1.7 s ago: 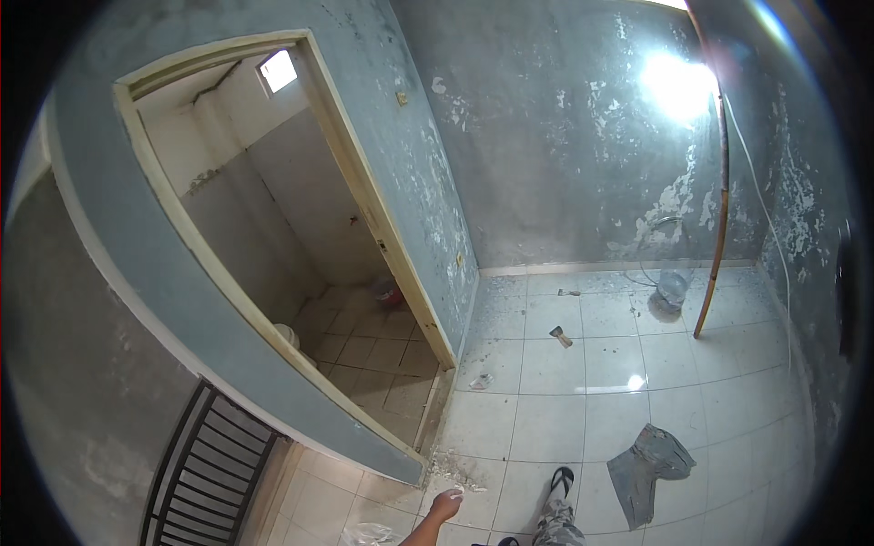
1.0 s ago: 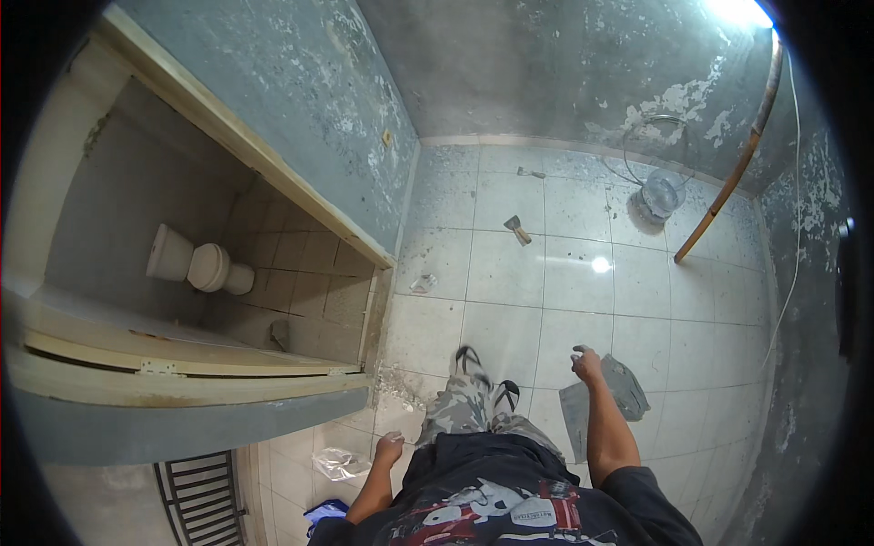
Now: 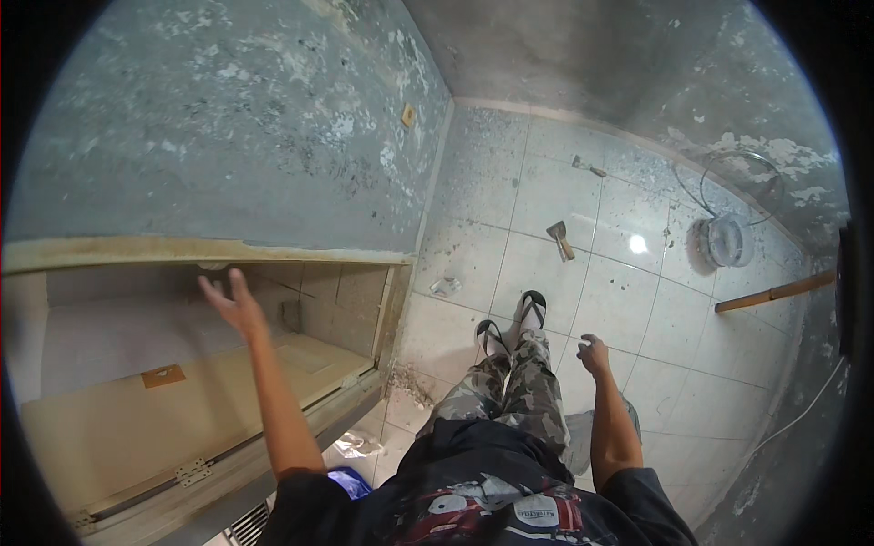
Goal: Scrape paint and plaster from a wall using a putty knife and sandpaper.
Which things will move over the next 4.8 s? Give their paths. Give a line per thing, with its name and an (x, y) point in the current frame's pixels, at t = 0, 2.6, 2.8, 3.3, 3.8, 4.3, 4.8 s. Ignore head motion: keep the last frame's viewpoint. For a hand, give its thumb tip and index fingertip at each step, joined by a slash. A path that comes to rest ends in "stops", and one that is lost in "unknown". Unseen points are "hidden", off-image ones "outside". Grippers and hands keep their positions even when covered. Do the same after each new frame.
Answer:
wide putty knife with wooden handle: (561, 239) (398, 188) (403, 172) (393, 191) (384, 204) (391, 154) (387, 186)
right hand: (579, 348)/(582, 340) (403, 196)/(402, 186) (405, 187)/(404, 176) (398, 201)/(397, 189) (388, 207)/(386, 193) (396, 173)/(394, 161) (394, 189)/(391, 176)

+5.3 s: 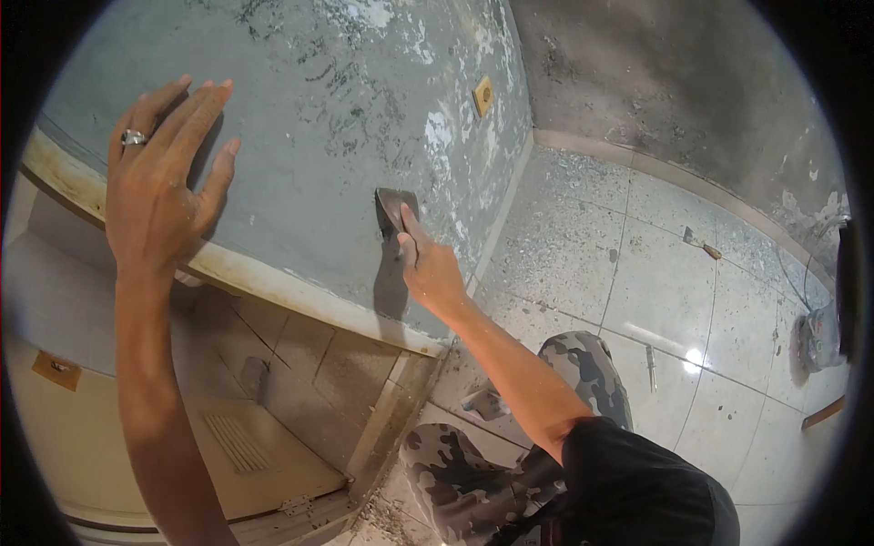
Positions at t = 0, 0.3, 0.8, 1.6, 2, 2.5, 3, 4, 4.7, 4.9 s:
wide putty knife with wooden handle: (402, 220) (405, 200) (435, 137) (417, 152) (420, 133) (449, 77) (450, 89) (436, 252) (442, 116) (417, 144)
right hand: (403, 234)/(407, 209) (412, 214)/(414, 188) (437, 159)/(438, 153) (430, 151)/(428, 134) (429, 129)/(429, 114) (449, 88)/(448, 86) (458, 88)/(458, 91) (443, 266)/(447, 247) (449, 127)/(450, 118) (425, 160)/(425, 141)

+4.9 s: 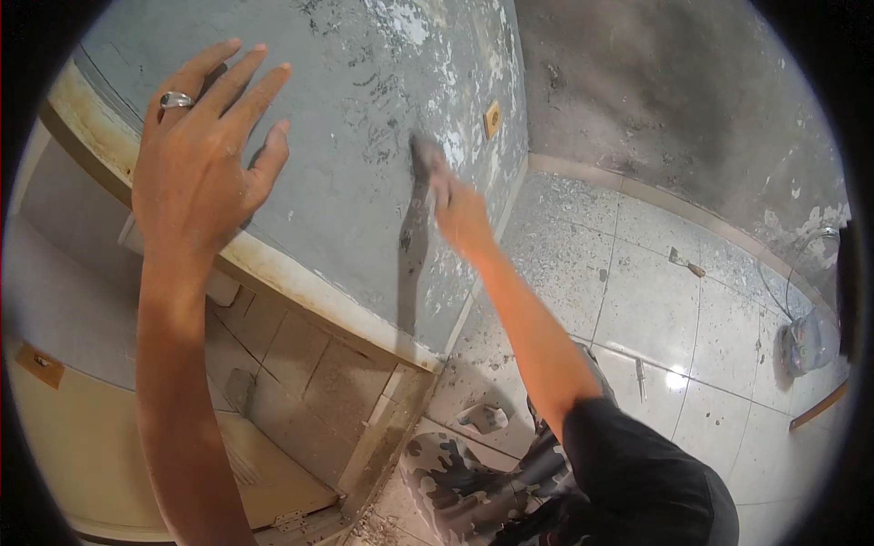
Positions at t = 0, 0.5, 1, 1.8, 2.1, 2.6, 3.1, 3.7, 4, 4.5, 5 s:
wide putty knife with wooden handle: (433, 162) (443, 114) (433, 103) (447, 55) (414, 179) (410, 114) (419, 26) (413, 147) (436, 271) (436, 259) (463, 207)
right hand: (441, 178)/(440, 160) (447, 134)/(446, 119) (439, 114)/(438, 98) (454, 65)/(455, 59) (425, 189)/(422, 156) (419, 109)/(415, 90) (424, 47)/(424, 32) (426, 154)/(427, 135) (443, 277)/(444, 260) (444, 267)/(444, 254) (465, 219)/(464, 215)

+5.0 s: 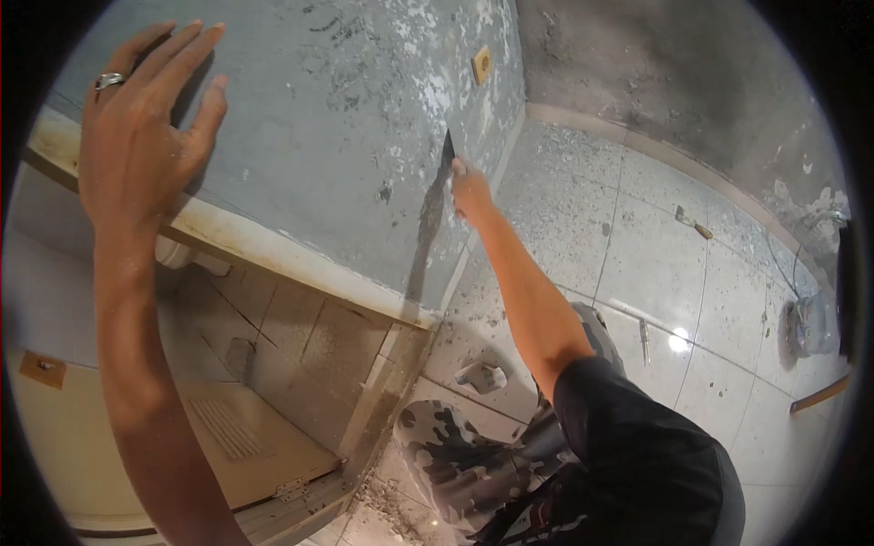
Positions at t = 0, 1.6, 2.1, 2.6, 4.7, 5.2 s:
wide putty knife with wooden handle: (452, 156) (412, 219) (411, 257) (419, 231) (424, 281) (417, 291)
right hand: (455, 168)/(454, 164) (407, 243)/(413, 226) (422, 254)/(419, 248) (429, 233)/(428, 227) (429, 284)/(432, 273) (423, 294)/(421, 286)

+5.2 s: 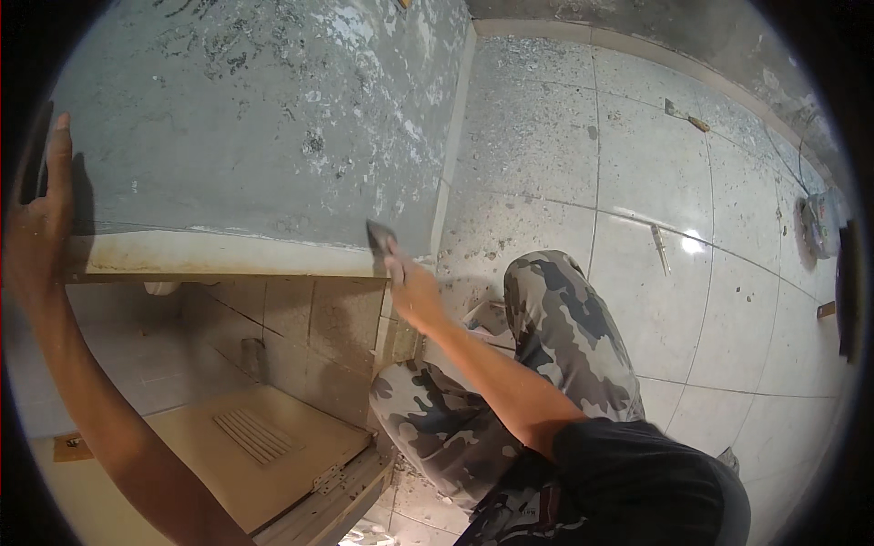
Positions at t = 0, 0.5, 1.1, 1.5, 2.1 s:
wide putty knife with wooden handle: (386, 246) (386, 256) (380, 185) (379, 179) (365, 194)
right hand: (393, 248)/(391, 238) (393, 272)/(389, 242) (384, 210)/(387, 190) (389, 182)/(392, 165) (374, 195)/(371, 178)

